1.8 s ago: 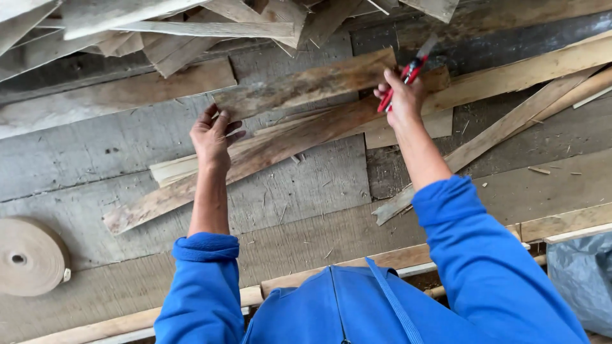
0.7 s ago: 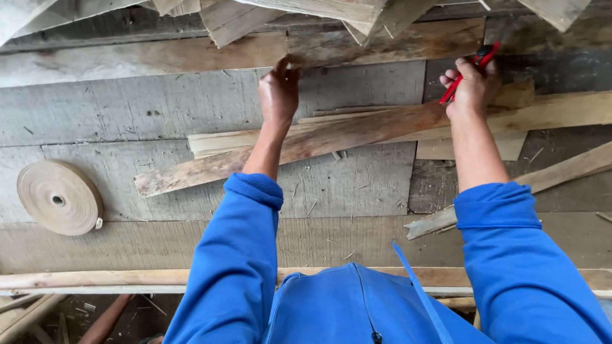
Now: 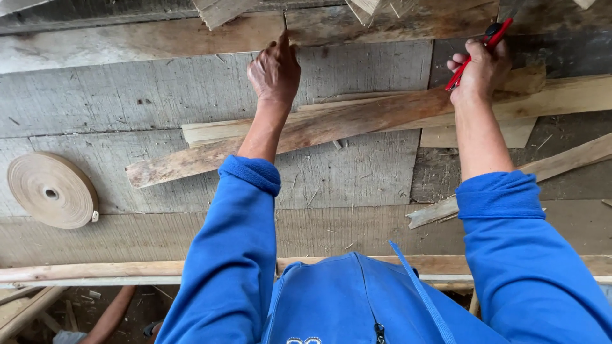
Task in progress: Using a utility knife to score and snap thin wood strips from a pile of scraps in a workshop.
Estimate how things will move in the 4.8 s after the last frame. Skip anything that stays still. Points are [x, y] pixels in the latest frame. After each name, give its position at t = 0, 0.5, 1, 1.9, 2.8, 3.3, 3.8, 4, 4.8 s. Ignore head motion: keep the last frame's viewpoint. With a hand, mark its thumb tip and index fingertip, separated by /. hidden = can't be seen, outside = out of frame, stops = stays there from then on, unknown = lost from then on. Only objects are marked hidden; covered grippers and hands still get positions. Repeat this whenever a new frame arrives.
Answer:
red utility knife: [479, 54] [480, 51] [494, 36] [506, 47] [487, 61] [381, 181] [370, 206] [381, 212] [378, 211]
left hand: [289, 45]/[285, 34] [288, 47]/[291, 27] [289, 46]/[286, 23] [289, 40]/[292, 20] [299, 47]/[265, 14] [333, 214]/[335, 205] [331, 261]/[332, 247] [338, 268]/[338, 254] [287, 254]/[290, 248]
right hand: [467, 46]/[475, 41] [469, 47]/[477, 37] [479, 35]/[486, 25] [500, 37]/[510, 29] [488, 45]/[492, 41] [381, 197]/[390, 176] [379, 218]/[377, 207] [388, 243]/[390, 232] [371, 288]/[372, 279]

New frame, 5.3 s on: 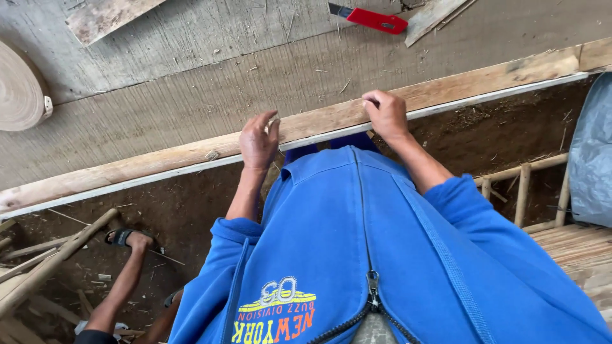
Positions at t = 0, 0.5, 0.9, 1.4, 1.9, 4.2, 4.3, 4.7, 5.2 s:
right hand: [363, 102]/[361, 95] [346, 86]/[345, 85] [344, 85]/[348, 86] [346, 87]/[351, 88] [348, 85]/[353, 85] [415, 165]/[412, 165] [428, 167]/[424, 166] [456, 152]/[449, 149] [460, 135]/[453, 141]

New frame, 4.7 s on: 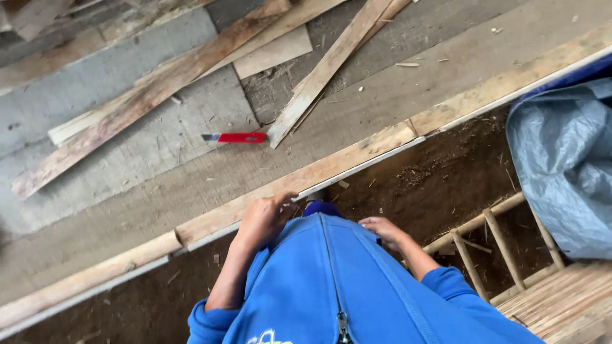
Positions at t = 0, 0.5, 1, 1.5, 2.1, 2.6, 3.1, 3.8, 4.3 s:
long wood strip with ragged end: [339, 53] [339, 53] [339, 53] [367, 36] [364, 31] [401, 19] [391, 21] [390, 21] [394, 12]
left hand: [291, 210]/[293, 198] [293, 184]/[295, 171] [293, 152]/[291, 137] [316, 114]/[302, 83] [297, 96]/[302, 82] [310, 105]/[298, 88] [286, 105]/[282, 117] [292, 116]/[285, 106] [291, 108]/[296, 116]
right hand: [362, 224]/[359, 221] [350, 209]/[351, 215] [347, 170]/[347, 169] [354, 48]/[370, 47] outside/[386, 0] [379, 12]/[388, 7] [375, 29]/[387, 37] [383, 14]/[392, 11] [380, 8]/[396, 5]

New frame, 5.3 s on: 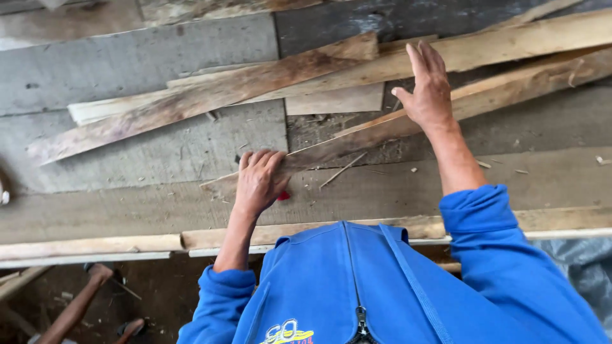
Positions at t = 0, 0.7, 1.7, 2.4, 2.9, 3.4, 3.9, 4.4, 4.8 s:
red utility knife: [283, 195] [283, 195] [283, 195] [240, 187] [279, 209] [323, 172] [332, 122] [307, 33] [321, 22]
long wood strip with ragged end: [421, 117] [466, 88] stops
long reddish-brown stained wood strip: [206, 98] [194, 79] [169, 135] [156, 186] [186, 137] [211, 126] [215, 136] stops
left hand: [285, 179]/[284, 155] [261, 122]/[240, 109] [162, 138]/[166, 150] [150, 192]/[154, 193] [190, 139]/[188, 137] [218, 125]/[223, 125] [223, 82]/[233, 78] outside outside
right hand: [394, 89]/[411, 45] [349, 64]/[345, 59] [344, 146]/[343, 140] [264, 190]/[253, 174] [300, 211]/[302, 196] [335, 176]/[339, 166] [322, 109]/[322, 107] [293, 46]/[298, 46] [307, 44]/[308, 45]

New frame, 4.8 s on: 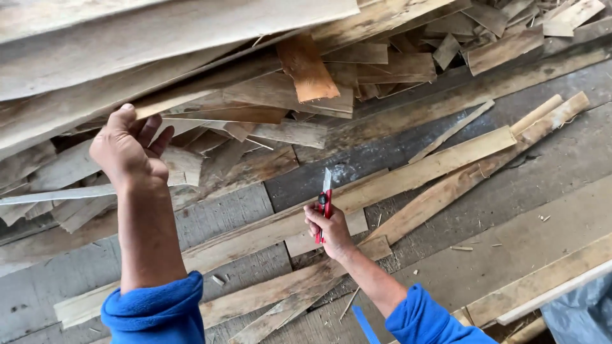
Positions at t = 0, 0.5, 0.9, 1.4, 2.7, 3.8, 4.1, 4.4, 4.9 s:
red utility knife: [323, 205] [348, 148] [392, 107] [408, 55] outside [379, 235] [379, 296] [413, 313] [433, 326]
orange-tan wood strip: hidden hidden hidden hidden [424, 35] [409, 141] [418, 201] [415, 239] [425, 303]
bunch of long pale veneer strips: [201, 72] [193, 91] [131, 57] [169, 32] [258, 8] [223, 193] stops
left hand: [133, 111]/[132, 108] [218, 107]/[218, 108] [173, 45]/[174, 45] [167, 40]/[166, 43] [172, 51]/[170, 61] [329, 208]/[320, 198] [360, 281]/[358, 269] [356, 327]/[355, 304] outside
right hand: [306, 212]/[306, 211] [332, 150]/[329, 141] [371, 102]/[375, 97] [386, 58]/[389, 50] [349, 2]/[357, 3] [354, 237]/[362, 243] [356, 298]/[361, 300] [391, 296]/[390, 288] [405, 298]/[418, 289]

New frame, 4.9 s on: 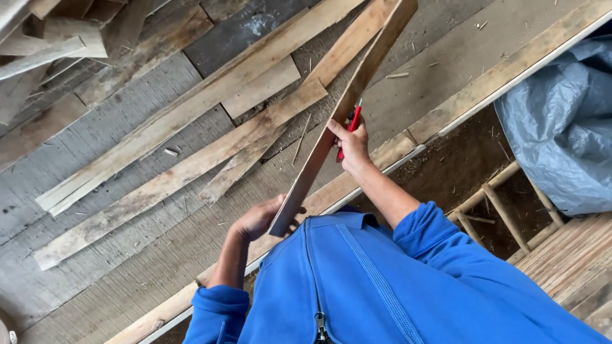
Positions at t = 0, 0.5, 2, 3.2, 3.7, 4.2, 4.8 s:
red utility knife: [351, 129] [349, 139] [419, 123] [516, 93] [498, 138] outside outside
orange-tan wood strip: [342, 113] [336, 125] [337, 153] [493, 25] outside [571, 15] outside
left hand: [287, 195]/[301, 200] [276, 209]/[276, 205] [250, 214]/[249, 222] [401, 152]/[404, 130] [492, 90]/[490, 74] [557, 41]/[554, 29] outside
right hand: [329, 118]/[347, 114] [335, 131]/[345, 134] [408, 124]/[412, 114] [495, 86]/[499, 74] [482, 141]/[484, 138] outside outside

